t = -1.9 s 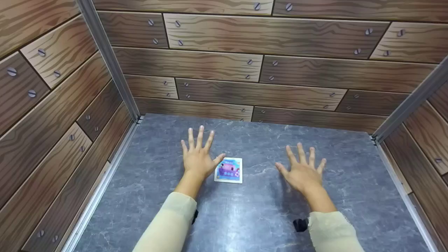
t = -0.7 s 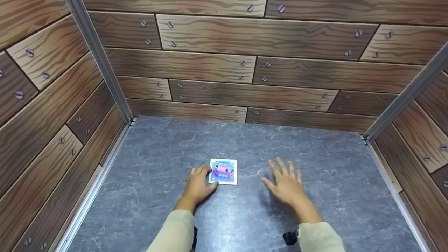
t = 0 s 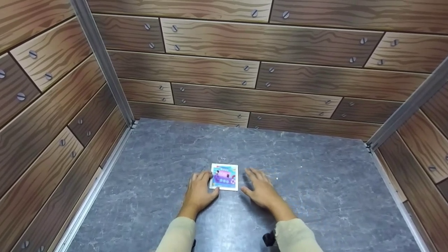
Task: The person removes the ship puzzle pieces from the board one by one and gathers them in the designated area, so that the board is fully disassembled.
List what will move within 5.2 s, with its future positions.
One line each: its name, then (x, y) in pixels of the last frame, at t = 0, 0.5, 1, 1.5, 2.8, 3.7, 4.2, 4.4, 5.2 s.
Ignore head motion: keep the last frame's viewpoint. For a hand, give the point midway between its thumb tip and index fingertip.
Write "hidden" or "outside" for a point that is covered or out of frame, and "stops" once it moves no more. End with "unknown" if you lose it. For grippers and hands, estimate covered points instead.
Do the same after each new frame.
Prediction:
right hand: (249, 180) (236, 173) (229, 170) (226, 171) (232, 172) (229, 171) stops

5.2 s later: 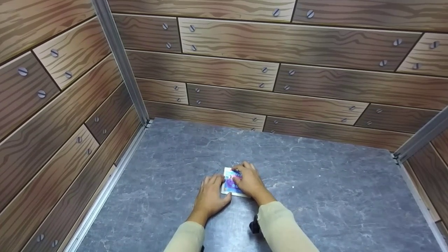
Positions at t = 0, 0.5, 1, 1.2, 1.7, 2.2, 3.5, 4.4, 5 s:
blue and pink corner puzzle piece: (230, 174) (230, 173) (229, 173) (229, 173) (230, 173) (236, 174) (269, 179) (272, 181) (273, 180)
right hand: (239, 175) (238, 174) (238, 174) (238, 174) (239, 174) (244, 176) (277, 181) stops

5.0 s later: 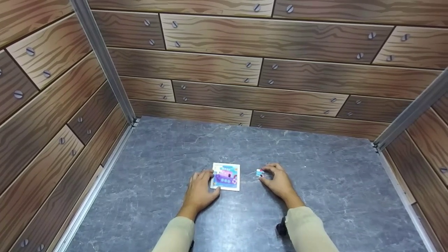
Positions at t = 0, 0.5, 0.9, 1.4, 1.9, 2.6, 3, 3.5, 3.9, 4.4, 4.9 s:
right hand: (266, 176) (267, 174) (267, 172) (255, 168) (238, 170) stops

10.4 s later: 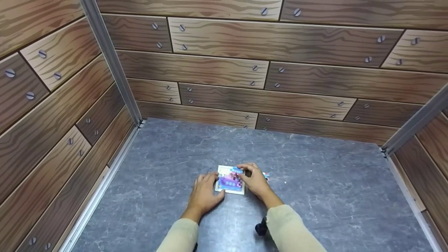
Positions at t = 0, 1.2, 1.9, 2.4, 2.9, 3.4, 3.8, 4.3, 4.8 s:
blue edge puzzle piece: (237, 171) (284, 179) stops
right hand: (244, 173) (289, 180) (292, 182) (291, 182) (291, 181) (291, 182) (291, 181) (293, 178) (264, 173)

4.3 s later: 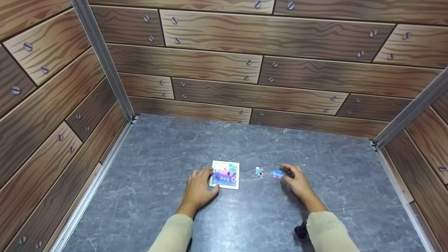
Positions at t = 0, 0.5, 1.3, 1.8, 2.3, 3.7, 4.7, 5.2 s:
right hand: (286, 173) (258, 167) (238, 169) (237, 172) (237, 172) (239, 168) (240, 169) (246, 174)

